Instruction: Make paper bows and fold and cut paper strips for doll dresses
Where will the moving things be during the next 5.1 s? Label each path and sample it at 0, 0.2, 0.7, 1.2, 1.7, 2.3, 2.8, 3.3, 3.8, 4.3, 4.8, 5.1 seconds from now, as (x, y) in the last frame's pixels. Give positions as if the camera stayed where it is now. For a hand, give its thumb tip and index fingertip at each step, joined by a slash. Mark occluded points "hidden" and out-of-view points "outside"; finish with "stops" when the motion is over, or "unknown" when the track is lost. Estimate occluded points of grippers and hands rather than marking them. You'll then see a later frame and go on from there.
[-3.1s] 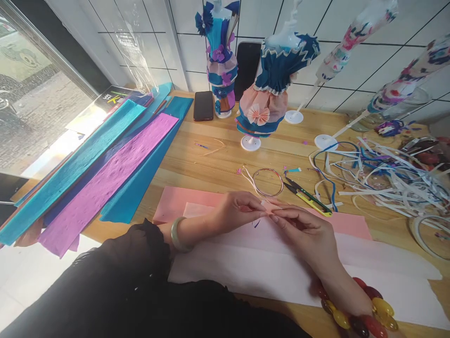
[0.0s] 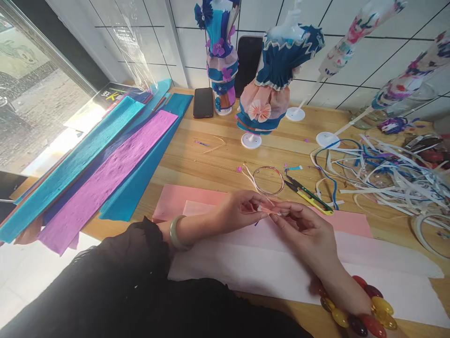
small pink paper bow piece: (268, 208) (269, 209) (270, 210) (269, 210) (268, 210) (265, 209) (267, 209) (263, 211) (236, 166) (231, 164) (238, 170) (242, 174)
thin curled white strip: (265, 179) (265, 179) (265, 179) (265, 179) (265, 179) (265, 179) (265, 179) (265, 179) (265, 179) (249, 173) (262, 180) (263, 182)
left hand: (269, 216)/(270, 207) (269, 216)/(270, 213) (271, 216)/(269, 215) (270, 215)/(268, 215) (267, 215)/(269, 206) (268, 214)/(273, 200) (262, 213)/(273, 210) (259, 211)/(263, 214) (234, 169)/(235, 173) (230, 166)/(233, 170) (241, 171)/(238, 176) (242, 177)/(239, 179)
right hand: (274, 218)/(275, 208) (274, 218)/(274, 207) (272, 218)/(271, 205) (272, 218)/(270, 207) (273, 219)/(269, 208) (272, 218)/(270, 204) (272, 215)/(267, 203) (268, 217)/(263, 205) (271, 196)/(264, 197) (250, 177)/(250, 181) (259, 189)/(258, 191) (260, 194)/(260, 193)

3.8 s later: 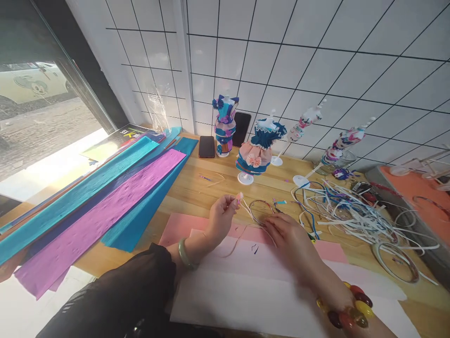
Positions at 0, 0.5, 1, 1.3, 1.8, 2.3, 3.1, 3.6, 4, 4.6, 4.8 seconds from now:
small pink paper bow piece: (239, 198) (235, 196) (241, 201) (244, 204) (245, 203) (247, 207) (248, 206) (252, 211) (253, 213) (253, 218) (253, 219)
thin curled white strip: (258, 211) (247, 205) (258, 210) (259, 213) (258, 213) (259, 214) (256, 211) (254, 214) (253, 217) stops
left hand: (237, 201)/(238, 203) (235, 198)/(236, 201) (244, 202)/(241, 206) (246, 206)/(241, 209) (247, 207)/(242, 208) (249, 208)/(247, 213) (249, 208)/(246, 210) (253, 212)/(248, 216) (253, 214)/(250, 218) (251, 222)/(253, 223) (251, 222)/(253, 223)
right hand: (268, 224)/(262, 226) (249, 208)/(248, 211) (257, 218)/(257, 220) (259, 222)/(258, 222) (258, 223)/(256, 223) (261, 222)/(259, 221) (260, 223)/(256, 215) (255, 229)/(250, 224) (257, 226)/(251, 222) stops

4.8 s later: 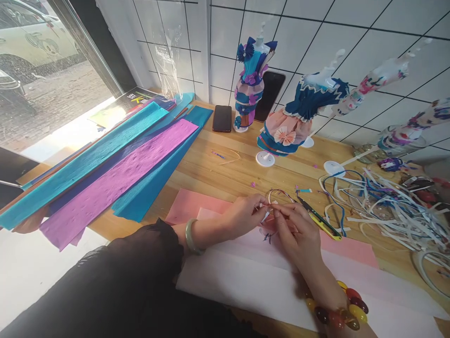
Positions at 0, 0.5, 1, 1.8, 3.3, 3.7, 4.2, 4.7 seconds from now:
small pink paper bow piece: (271, 207) (271, 209) (272, 210) (275, 210) (280, 215) (279, 212) (276, 210) (276, 205)
left hand: (268, 209)/(269, 210) (270, 210)/(272, 212) (270, 211)/(270, 212) (273, 214)/(273, 215) (266, 222)/(275, 220) (272, 216)/(275, 215) (273, 214)/(272, 215) (277, 209)/(273, 210)
right hand: (277, 216)/(271, 207) (278, 214)/(271, 206) (278, 214)/(270, 206) (285, 211)/(276, 204) (281, 216)/(279, 201) (284, 209)/(281, 199) (277, 211)/(280, 199) (279, 209)/(279, 197)

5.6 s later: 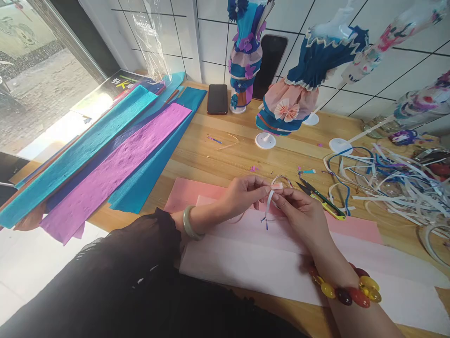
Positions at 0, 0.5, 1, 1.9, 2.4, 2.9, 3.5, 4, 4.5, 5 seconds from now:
small pink paper bow piece: (276, 188) (277, 188) (279, 189) (280, 198) (283, 197) (285, 195) (282, 195) (280, 193) (277, 192) (276, 190)
thin curled white strip: (270, 196) (272, 196) (274, 199) (272, 206) (275, 204) (277, 201) (274, 199) (273, 199) (269, 197) (268, 195)
left hand: (274, 190)/(272, 194) (274, 190)/(270, 196) (276, 191)/(271, 200) (272, 199)/(268, 207) (276, 197)/(270, 209) (280, 201)/(279, 187) (269, 197)/(279, 194) (270, 193)/(276, 195) (274, 193)/(273, 195) (280, 194)/(275, 197)
right hand: (274, 196)/(270, 194) (275, 197)/(271, 194) (278, 198)/(274, 193) (273, 203)/(275, 197) (276, 202)/(276, 196) (280, 197)/(279, 197) (276, 198)/(275, 196) (275, 197)/(274, 182) (274, 198)/(277, 177) (276, 196)/(276, 178)

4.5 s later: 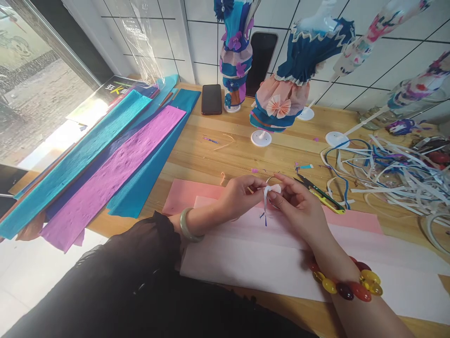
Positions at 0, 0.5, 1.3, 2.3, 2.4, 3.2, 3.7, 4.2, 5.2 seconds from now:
right hand: (271, 195)/(273, 174) (273, 193)/(273, 175) (275, 199)/(266, 193) (272, 194)/(272, 188) (272, 194)/(270, 187) (275, 192)/(272, 188) (276, 192)/(274, 181) (272, 193)/(269, 186) (273, 197)/(267, 190)

